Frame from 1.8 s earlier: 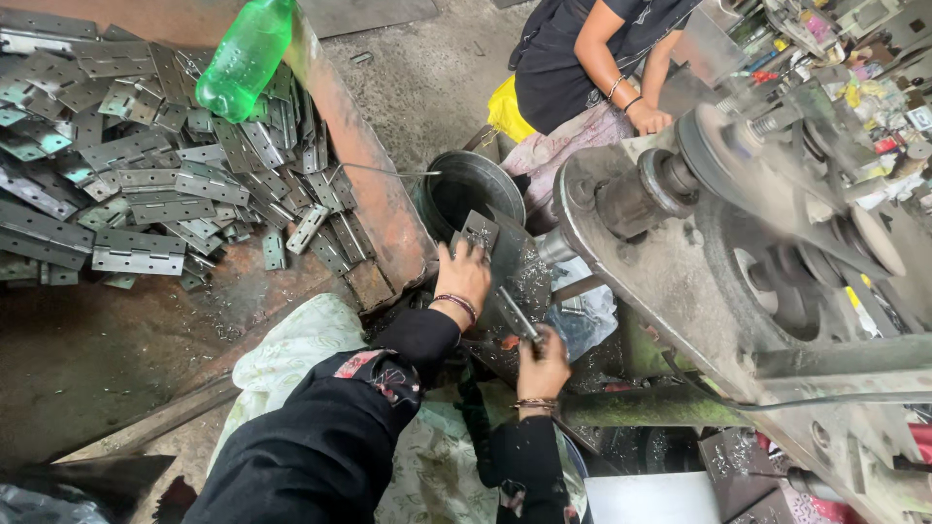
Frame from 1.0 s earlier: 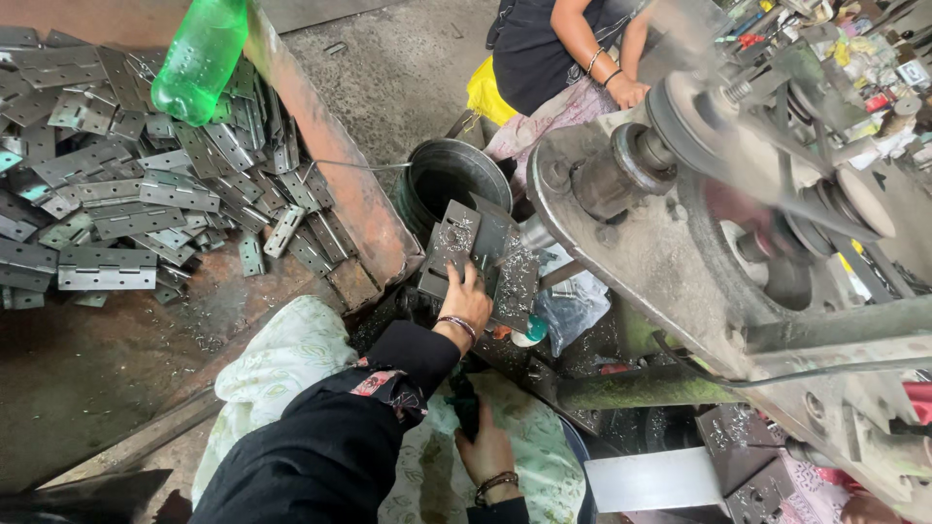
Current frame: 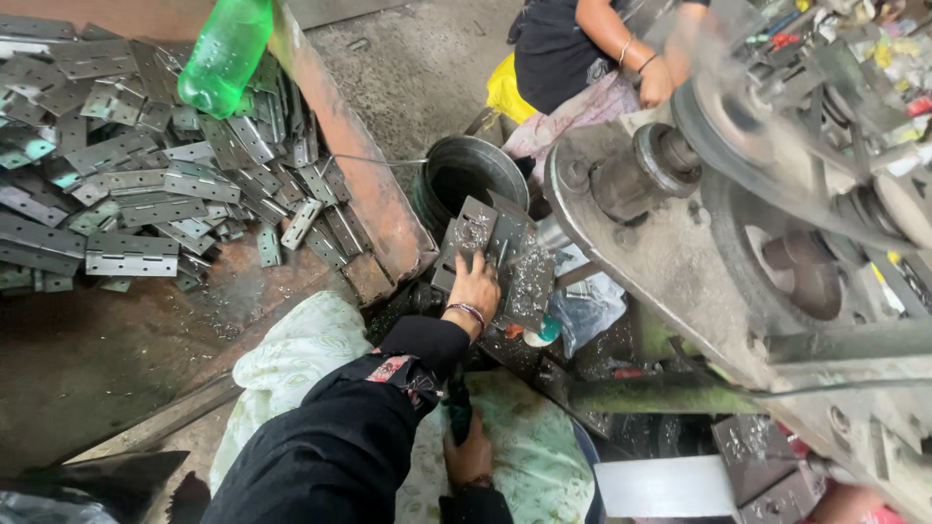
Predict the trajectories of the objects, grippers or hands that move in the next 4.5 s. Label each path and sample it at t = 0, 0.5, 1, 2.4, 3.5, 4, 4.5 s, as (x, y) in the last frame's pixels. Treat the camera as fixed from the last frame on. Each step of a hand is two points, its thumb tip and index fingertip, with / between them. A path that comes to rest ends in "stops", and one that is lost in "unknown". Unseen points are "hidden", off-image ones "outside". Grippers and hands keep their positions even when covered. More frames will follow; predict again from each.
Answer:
dark green lever handle: (459, 412) (459, 415) (472, 405) (479, 411) (482, 406) stops
steel hinge: (269, 246) (269, 246) (269, 246) (269, 246) (225, 291) (308, 229) (499, 274)
left hand: (489, 295)/(485, 280) (494, 279)/(490, 268) (493, 300)/(482, 285) (400, 229)/(407, 220) (227, 317)/(225, 288) (325, 264)/(337, 228) (493, 335)/(511, 319)
right hand: (443, 431)/(476, 406) (449, 432)/(478, 406) (462, 428)/(487, 405) (470, 430)/(492, 407) (473, 429)/(494, 405) (472, 422)/(493, 401) (470, 422)/(496, 400)

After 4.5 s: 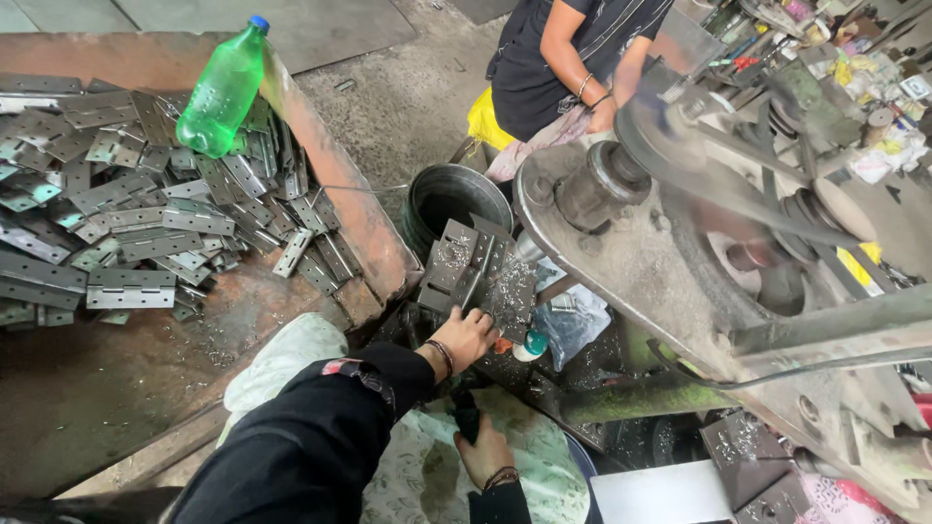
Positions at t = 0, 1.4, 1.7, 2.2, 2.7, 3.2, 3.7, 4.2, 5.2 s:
dark green lever handle: (466, 415) (452, 421) (462, 419) (459, 422) (446, 427) (448, 423) (458, 413) (463, 417) (463, 403)
steel hinge: (476, 288) (479, 260) (475, 258) (482, 255) (477, 264) (480, 252) (478, 261) (476, 303) (472, 315)
left hand: (474, 348)/(491, 332) (471, 320)/(469, 305) (471, 316)/(467, 305) (474, 307)/(470, 297) (473, 307)/(471, 296) (477, 294)/(472, 282) (467, 303)/(465, 293) (463, 340)/(461, 328) (468, 328)/(465, 310)
right hand: (456, 436)/(482, 414) (443, 445)/(471, 418) (454, 444)/(477, 422) (450, 443)/(475, 418) (439, 450)/(464, 426) (438, 444)/(470, 417) (449, 437)/(471, 421) (453, 433)/(478, 411) (475, 353)/(481, 327)

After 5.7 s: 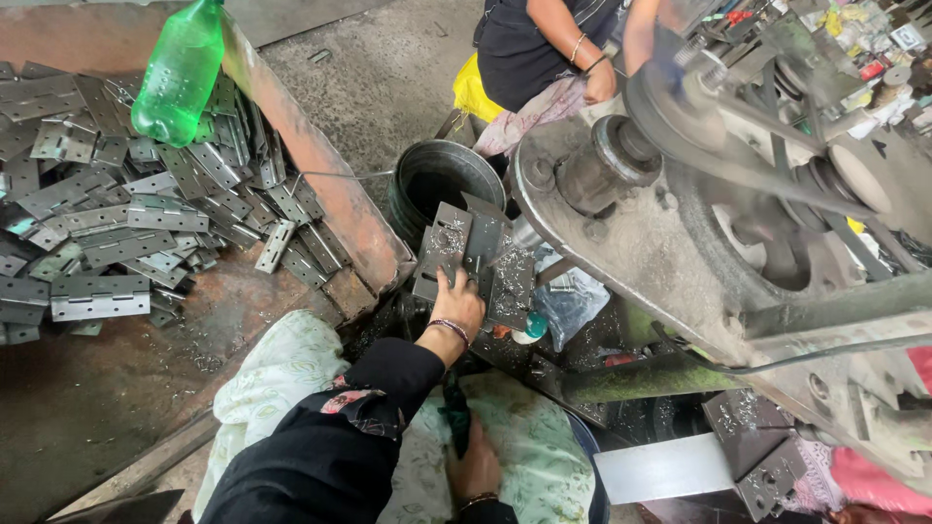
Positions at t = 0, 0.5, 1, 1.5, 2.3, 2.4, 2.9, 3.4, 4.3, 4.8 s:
dark green lever handle: (457, 419) (469, 403) (460, 413) (452, 416) (462, 412) (469, 403) (455, 413) (469, 402) stops
steel hinge: (479, 285) (475, 273) (477, 270) (476, 258) (477, 250) (477, 247) (475, 239) hidden hidden hidden
steel hinge: (275, 246) (275, 246) (275, 246) (275, 246) (275, 246) (275, 246) (275, 246) (263, 238) (227, 293) (237, 294)
left hand: (473, 312)/(470, 300) (471, 308)/(467, 297) (473, 307)/(469, 294) (473, 297)/(469, 283) (473, 294)/(468, 279) (472, 297)/(468, 282) (479, 288)/(476, 272) (289, 264)/(283, 250) (242, 332)/(221, 298) (258, 305)/(228, 282)
right hand: (451, 445)/(480, 408) (460, 423)/(486, 416) (449, 434)/(481, 409) (443, 438)/(471, 413) (456, 430)/(478, 398) (462, 430)/(482, 410) (448, 427)/(471, 406) (463, 423)/(482, 396) (467, 431)/(488, 397) (464, 431)/(484, 399)

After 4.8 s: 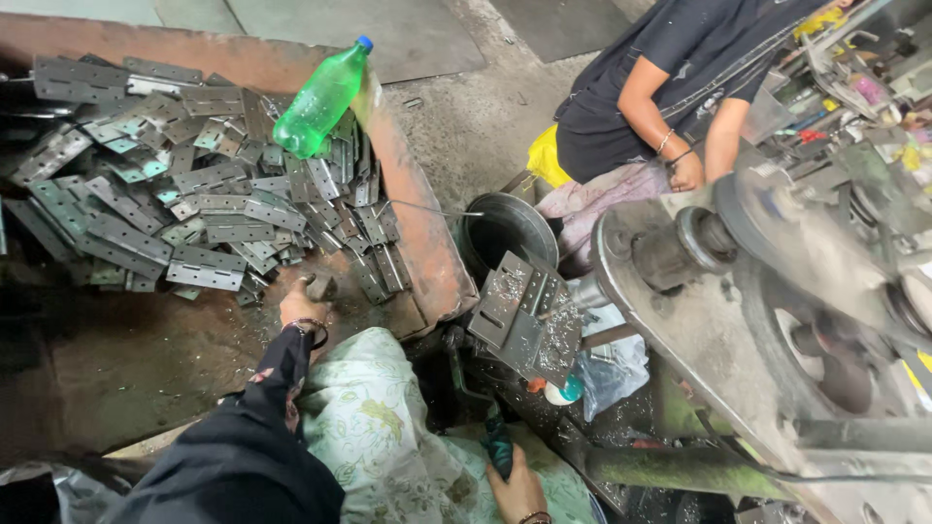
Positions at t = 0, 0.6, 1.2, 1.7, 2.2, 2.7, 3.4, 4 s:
dark green lever handle: (499, 447) (509, 444) (507, 449) (502, 448) (505, 447) (498, 454) (496, 452) (520, 445)
steel hinge: (319, 288) (547, 304) (554, 320) (561, 319) (562, 312) (556, 307) (557, 304) (556, 345)
left hand: (330, 302)/(311, 276) (520, 363)/(519, 349) (531, 363)/(527, 351) (535, 345)/(533, 332) (535, 333)/(533, 322) (533, 322)/(534, 310) (533, 320)/(535, 307) (519, 370)/(519, 357)
right hand: (489, 468)/(513, 442) (498, 463)/(525, 441) (499, 482)/(522, 458) (494, 476)/(517, 454) (497, 472)/(522, 450) (491, 473)/(521, 452) (484, 475)/(516, 450) (512, 468)/(531, 452)

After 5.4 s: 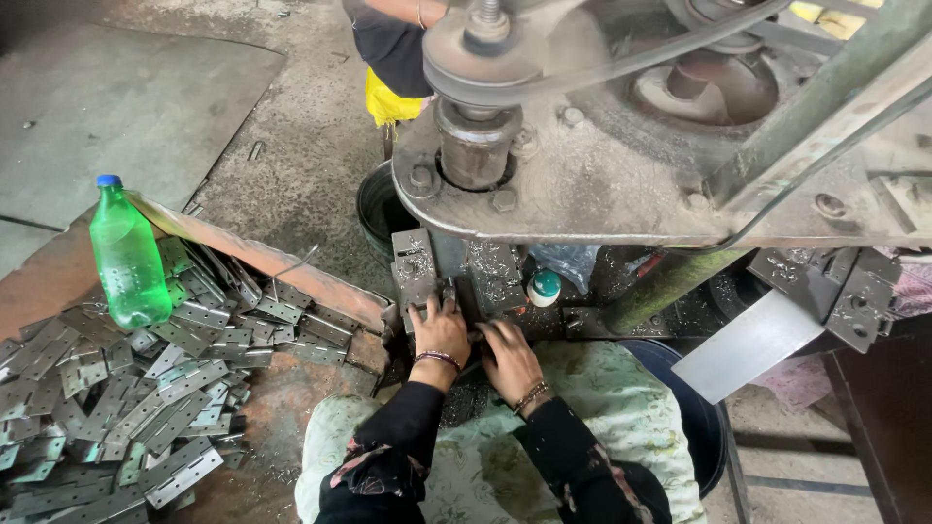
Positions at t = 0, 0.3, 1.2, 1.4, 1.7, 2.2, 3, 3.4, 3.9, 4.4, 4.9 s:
dark green lever handle: (488, 381) (512, 395) (516, 412) (512, 400) (512, 396) (516, 398) (516, 403) (509, 396) (511, 396) (514, 404) (517, 402)
steel hinge: (460, 310) (460, 294) (455, 273) (450, 260) (451, 261) (449, 257) hidden hidden hidden hidden hidden
steel hinge: (317, 351) (317, 351) (317, 351) (317, 351) (317, 351) (317, 351) (317, 351) (317, 351) (291, 357) (341, 313) (473, 299)
left hand: (463, 330)/(452, 313) (458, 306)/(453, 304) (456, 297)/(449, 288) (456, 296)/(449, 287) (456, 287)/(445, 279) (454, 304)/(448, 289) (353, 317)/(352, 301) (336, 368)/(307, 354) (313, 354)/(273, 364) (359, 330)/(332, 305) (480, 346)/(479, 322)
right hand: (488, 355)/(481, 323) (514, 416)/(523, 375) (517, 437)/(527, 388) (515, 431)/(525, 388) (522, 428)/(527, 393) (525, 424)/(530, 386) (518, 427)/(527, 386) (511, 421)/(523, 380) (512, 422)/(522, 379) (519, 427)/(529, 386) (521, 427)/(532, 399)

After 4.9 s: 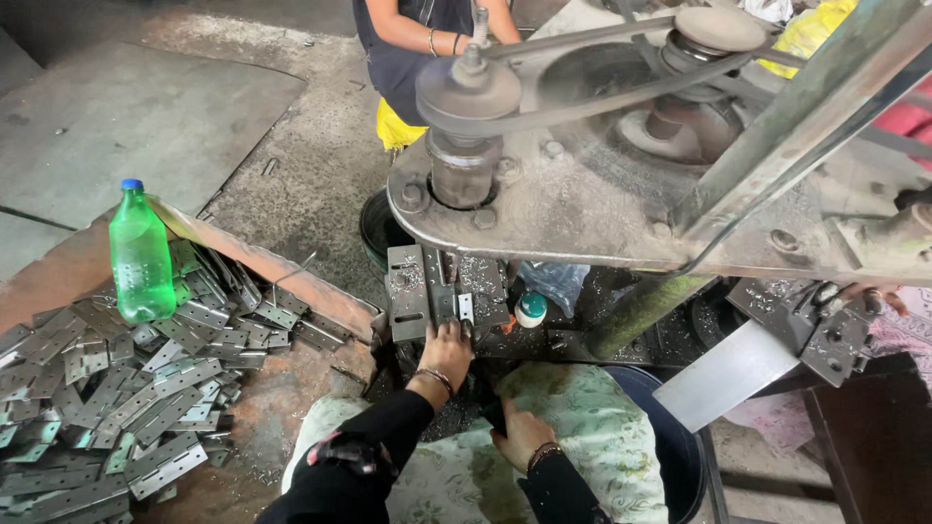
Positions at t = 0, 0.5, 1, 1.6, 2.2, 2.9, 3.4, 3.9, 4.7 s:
steel hinge: (457, 309) (452, 299) (450, 295) (449, 301) (451, 304) (443, 288) (443, 287) (441, 280) (437, 272)
left hand: (460, 353)/(461, 330) (463, 329)/(454, 317) (469, 332)/(460, 319) (458, 352)/(463, 329) (459, 349)/(465, 324) (442, 330)/(439, 318) (445, 323)/(439, 316) (442, 314)/(438, 302) (437, 310)/(435, 299)
right hand: (493, 434)/(507, 408) (491, 431)/(504, 398) (492, 431)/(504, 393) (494, 432)/(504, 394) (493, 433)/(506, 399) (494, 436)/(506, 399) (494, 436)/(506, 402) (494, 453)/(506, 409) (494, 438)/(507, 407)

